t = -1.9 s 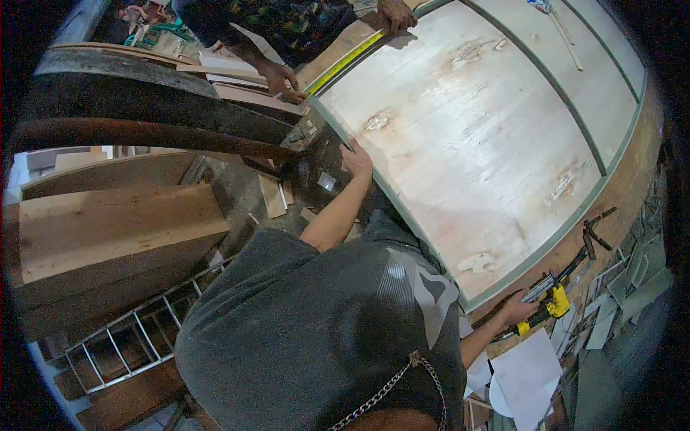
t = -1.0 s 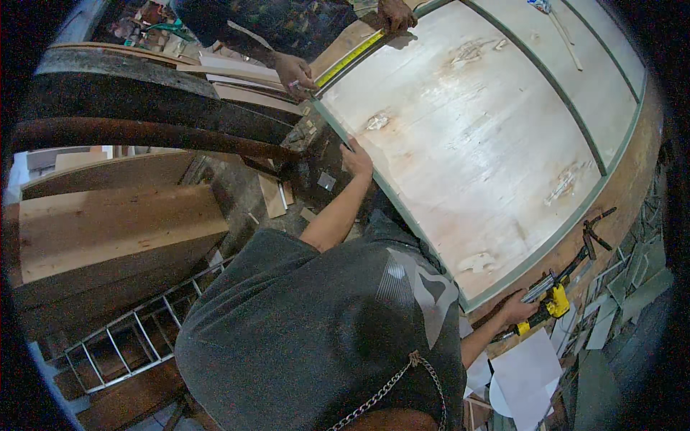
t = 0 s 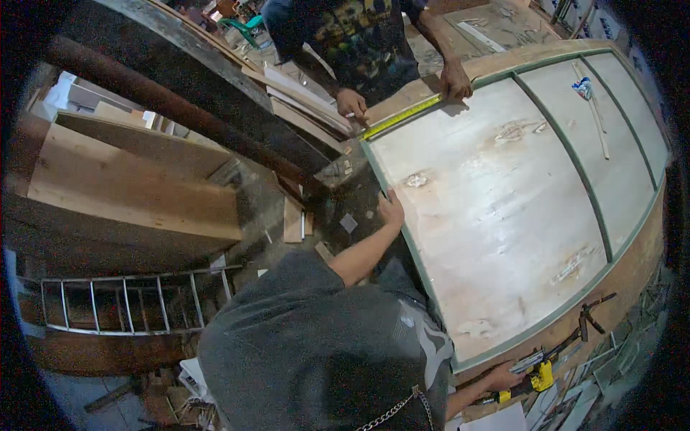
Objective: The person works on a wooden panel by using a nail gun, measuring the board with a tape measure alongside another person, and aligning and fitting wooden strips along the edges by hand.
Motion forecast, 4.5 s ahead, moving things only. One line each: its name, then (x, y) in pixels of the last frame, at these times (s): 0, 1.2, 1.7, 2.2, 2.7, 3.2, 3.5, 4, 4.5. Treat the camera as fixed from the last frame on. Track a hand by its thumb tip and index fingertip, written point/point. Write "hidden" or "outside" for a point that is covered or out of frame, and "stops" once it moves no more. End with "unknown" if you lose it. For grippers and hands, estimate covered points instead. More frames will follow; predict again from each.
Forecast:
left hand: (391, 186)/(381, 188) (390, 169)/(378, 169) (388, 170)/(371, 174) stops
right hand: (517, 357)/(525, 369) (530, 331)/(541, 339) (529, 326)/(544, 333) (528, 329)/(540, 335) stops

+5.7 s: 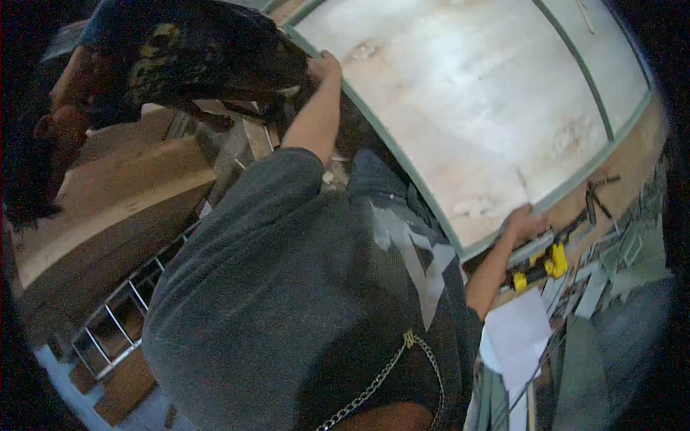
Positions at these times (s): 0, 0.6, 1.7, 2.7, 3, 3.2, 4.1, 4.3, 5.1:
long green wooden edge strip: (384, 135) (379, 140) (377, 141) (382, 145) (388, 144) (380, 128) (366, 118) (366, 120) (374, 127)
left hand: (325, 50)/(313, 57) (328, 60)/(319, 58) (311, 59)/(304, 55) (324, 56)/(314, 58) (308, 61)/(297, 60) (334, 56)/(321, 60) (326, 55)/(315, 63) stops
right hand: (532, 201)/(548, 209) (529, 200)/(545, 212) (451, 219)/(451, 218) (458, 218)/(459, 220) (451, 219)/(455, 220) (454, 222)/(457, 222) (450, 215)/(451, 216) (449, 214)/(450, 214) (448, 211)/(450, 209)

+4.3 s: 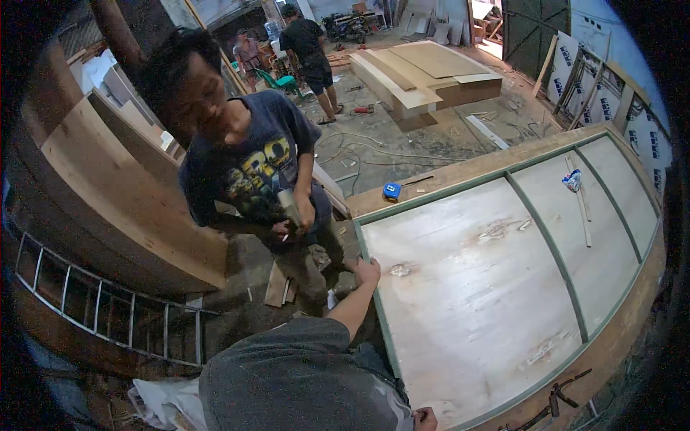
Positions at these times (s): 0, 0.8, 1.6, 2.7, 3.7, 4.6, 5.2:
long green wooden edge strip: (383, 321) (387, 329) (391, 331) (404, 329) (400, 351) (407, 360) (409, 363)
left hand: (375, 257)/(362, 257) (379, 257)/(367, 257) (385, 284)/(377, 286) (401, 295)/(395, 289) (399, 314)/(389, 314) (412, 341)/(396, 336) (410, 348)/(396, 334)
right hand: (415, 413)/(417, 414) (416, 410)/(418, 410) (419, 406)/(426, 404) (439, 403)/(442, 410) (414, 400)/(421, 403) stops

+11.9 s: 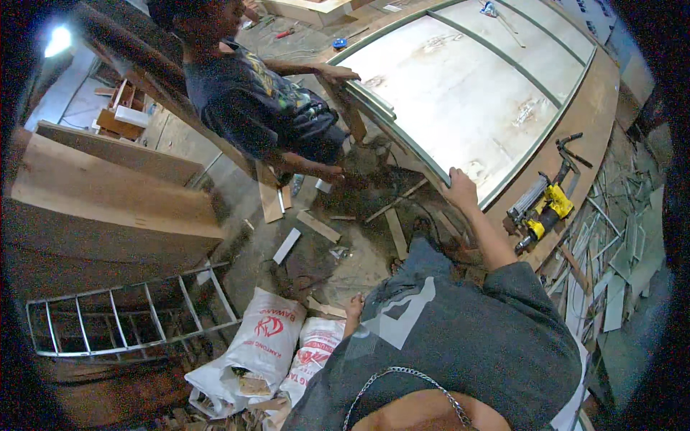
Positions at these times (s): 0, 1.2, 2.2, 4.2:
left hand: (361, 291)/(362, 296) (349, 278)/(348, 282) (353, 261)/(352, 269) (471, 276)/(451, 271)
right hand: (445, 181)/(455, 174) (439, 183)/(449, 173) (435, 182)/(446, 174) (459, 366)/(460, 368)

